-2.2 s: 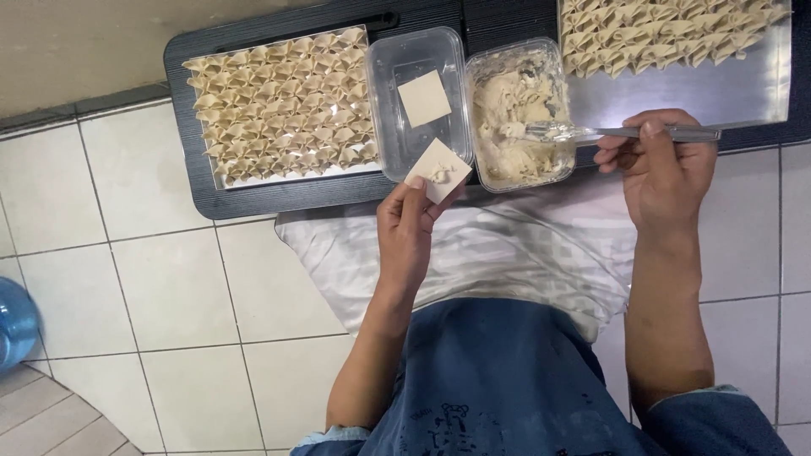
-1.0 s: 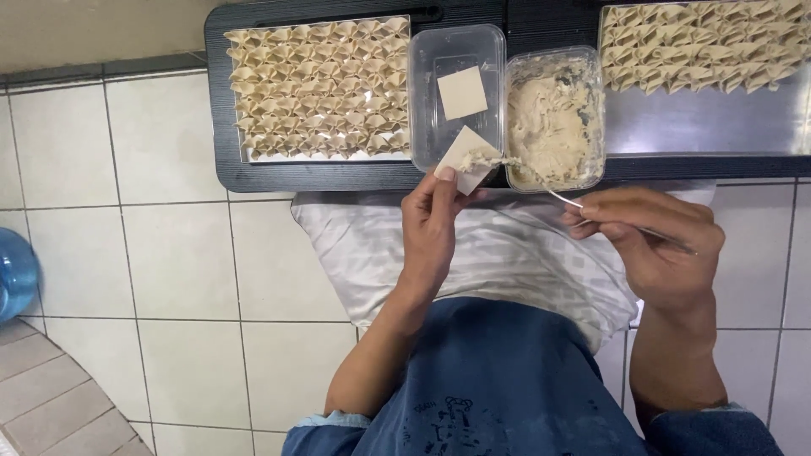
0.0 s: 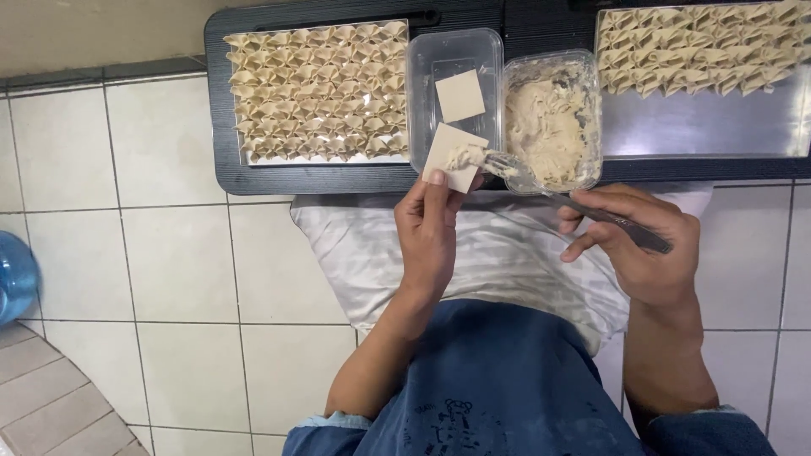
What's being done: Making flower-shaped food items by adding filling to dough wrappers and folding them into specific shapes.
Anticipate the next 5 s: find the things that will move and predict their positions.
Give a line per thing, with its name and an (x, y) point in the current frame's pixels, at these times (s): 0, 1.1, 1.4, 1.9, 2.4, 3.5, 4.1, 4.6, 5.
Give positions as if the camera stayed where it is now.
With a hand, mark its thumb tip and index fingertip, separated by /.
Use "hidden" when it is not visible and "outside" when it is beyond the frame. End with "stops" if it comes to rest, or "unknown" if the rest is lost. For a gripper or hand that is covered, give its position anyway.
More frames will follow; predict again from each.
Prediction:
metal fork: (577, 205) (592, 203) (598, 211) (593, 203) (597, 173) (603, 159) (672, 149) (601, 156) (590, 167)
square dough wrapper: (455, 158) (465, 159) (464, 159) (464, 161) (464, 150) (473, 150) (469, 147) (458, 150) (467, 159)
left hand: (439, 176)/(464, 159) (443, 180)/(474, 173) (440, 176)/(467, 170) (441, 172)/(464, 163) (443, 164)/(465, 171) (461, 163)/(470, 151) (451, 163)/(468, 150) (433, 163)/(449, 142) (435, 159)/(456, 148)
right hand: (584, 227)/(579, 196) (613, 226)/(599, 207) (611, 233)/(604, 218) (610, 223)/(598, 196) (612, 192)/(602, 165) (639, 167)/(611, 146) (725, 162)/(691, 144) (607, 167)/(605, 142) (588, 203)/(597, 156)

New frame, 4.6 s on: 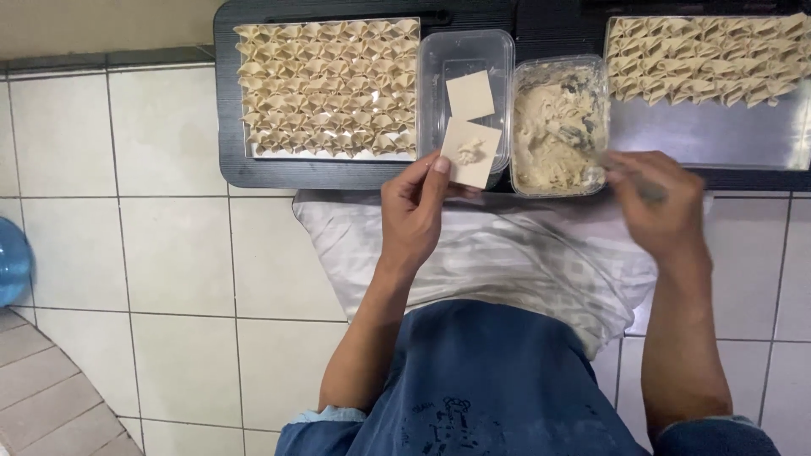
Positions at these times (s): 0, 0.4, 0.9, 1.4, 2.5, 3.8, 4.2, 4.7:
metal fork: (608, 165) (596, 175) (590, 166) stops
square dough wrapper: (469, 152) (478, 161) (502, 191) (515, 196) (525, 181) (527, 184) (533, 184) (548, 184)
left hand: (444, 165)/(460, 144) (447, 161)/(467, 151) (475, 177)/(495, 191) (492, 177)/(509, 193) (536, 202)/(540, 185) (531, 199)/(535, 181) (537, 201)/(536, 174) (534, 208)/(522, 164)
right hand: (613, 176)/(612, 151) (593, 211)/(603, 165) (528, 231)/(544, 202) (537, 222)/(552, 207) (545, 188)/(561, 186) (545, 184)/(564, 164) (550, 185)/(565, 162) (568, 185)/(579, 153)

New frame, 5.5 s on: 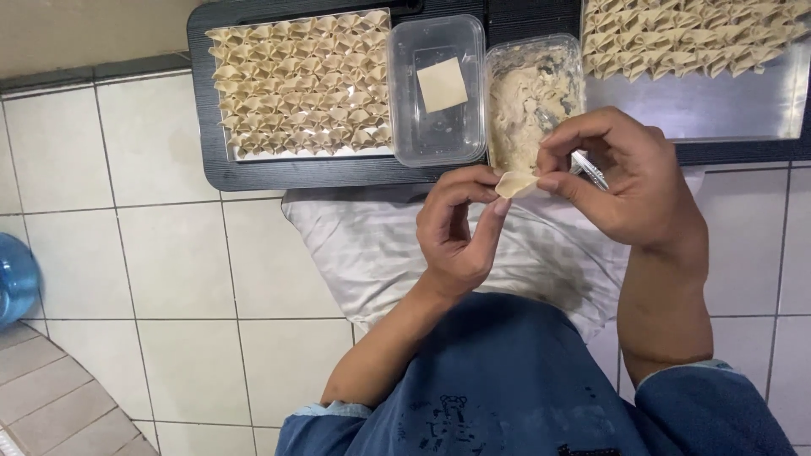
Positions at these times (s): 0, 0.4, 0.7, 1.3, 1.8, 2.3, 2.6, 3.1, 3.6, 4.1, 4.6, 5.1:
square dough wrapper: (518, 184) (513, 182) (516, 185) (512, 180) (510, 174) (504, 165) (504, 166) (502, 168) (496, 166) (496, 167) (500, 167) (504, 173)
left hand: (504, 205)/(492, 197) (505, 208)/(500, 196) (517, 210)/(510, 194) (511, 204)/(508, 185) (506, 198)/(502, 179) (486, 183)/(488, 168) (490, 187)/(492, 172) (489, 188)/(489, 172) (487, 187)/(489, 172) (487, 188)/(490, 171) stops
right hand: (542, 185)/(552, 146) (534, 188)/(542, 149) (532, 184)/(539, 155) (523, 187)/(535, 156) (523, 184)/(534, 149) (515, 186)/(535, 169) (512, 183)/(526, 172) (515, 186)/(522, 169) (514, 180)/(514, 172) (519, 179)/(523, 173) (527, 180)/(519, 180) (517, 185)/(535, 157)

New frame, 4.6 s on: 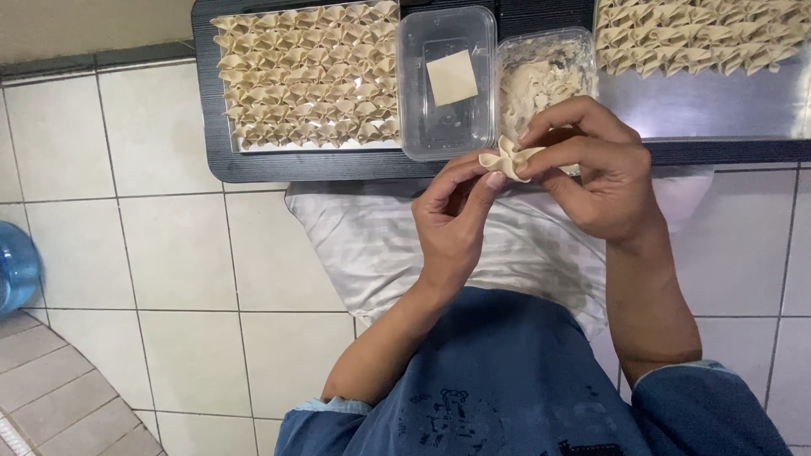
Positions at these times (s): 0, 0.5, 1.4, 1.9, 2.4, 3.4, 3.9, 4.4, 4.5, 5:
square dough wrapper: (508, 161) (512, 167) (513, 177) (513, 183) (513, 189) (518, 198) (530, 202) (538, 195) (539, 196) (545, 195)
left hand: (497, 183)/(498, 165) (500, 187)/(499, 170) (511, 211)/(499, 169) (504, 201)/(499, 175) (508, 205)/(498, 182) (506, 211)/(501, 194) (520, 217)/(518, 199) (523, 208)/(523, 191) (523, 208)/(524, 191) (528, 211)/(529, 193)
right hand: (535, 175)/(528, 175) (525, 180)/(545, 151) (521, 186)/(542, 175) (523, 186)/(558, 170) (518, 195)/(561, 163) (519, 205)/(556, 177) (531, 209)/(578, 170) (544, 197)/(597, 159) (543, 198)/(595, 158) (544, 202)/(590, 167)

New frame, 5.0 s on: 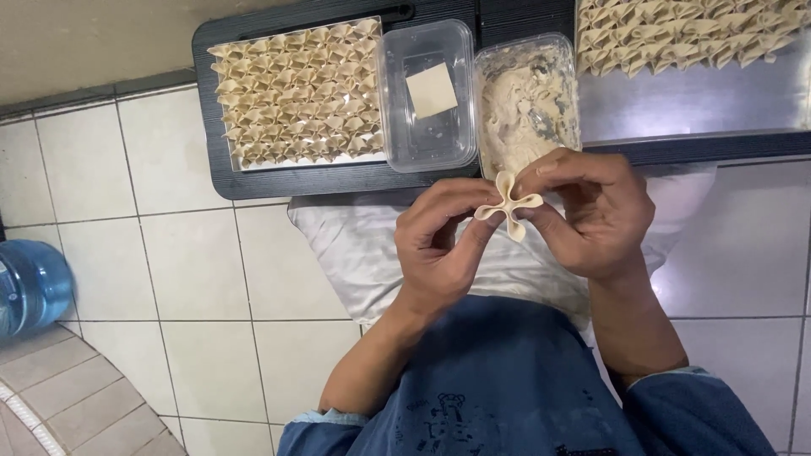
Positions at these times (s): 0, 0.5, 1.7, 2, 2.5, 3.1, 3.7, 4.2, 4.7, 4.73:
metal fork: hidden hidden (601, 154) (601, 154) (601, 154) (601, 154) (601, 154) (601, 154) (591, 174) (590, 173)
square dough wrapper: (509, 205) (510, 200) outside outside outside outside outside stops
left hand: (499, 220)/(496, 203) (495, 208)/(499, 192) (547, 186)/(560, 181) (550, 181)/(564, 176) (526, 178)/(540, 171) (525, 180)/(536, 173) (489, 172)/(499, 161) (447, 150)/(437, 116) (434, 125)/(410, 80) (434, 124)/(412, 82)
right hand: (518, 210)/(555, 175) (558, 221)/(540, 141) outside outside (807, 57)/outside (800, 47)/(810, 35) outside (702, 182)/(715, 164) (606, 200)/(610, 175) (603, 201)/(607, 176)

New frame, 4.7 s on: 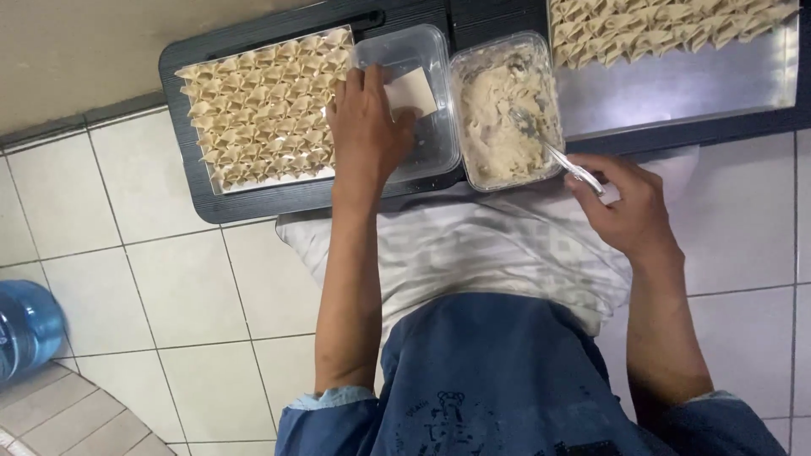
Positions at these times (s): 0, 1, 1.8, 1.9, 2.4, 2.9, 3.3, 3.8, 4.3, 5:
metal fork: (558, 155) (576, 129) (557, 130) (562, 128) (572, 118) (573, 120) (577, 125) (578, 126) (578, 126) (599, 119)
square dough wrapper: (411, 95) (445, 134) (451, 132) (452, 133) stops
left hand: (408, 116)/(384, 75) (445, 146)/(445, 134) (451, 141)/(452, 133) (453, 141)/(452, 131) (455, 137)/(457, 133) stops
right hand: (573, 182)/(575, 158) (584, 145)/(581, 126) (575, 139)/(569, 128) (578, 136)/(575, 125) (605, 98)/(577, 104) (587, 105)/(577, 123) (594, 114)/(585, 117) (597, 112)/(587, 122) (594, 117)/(579, 125) (629, 109)/(617, 110)

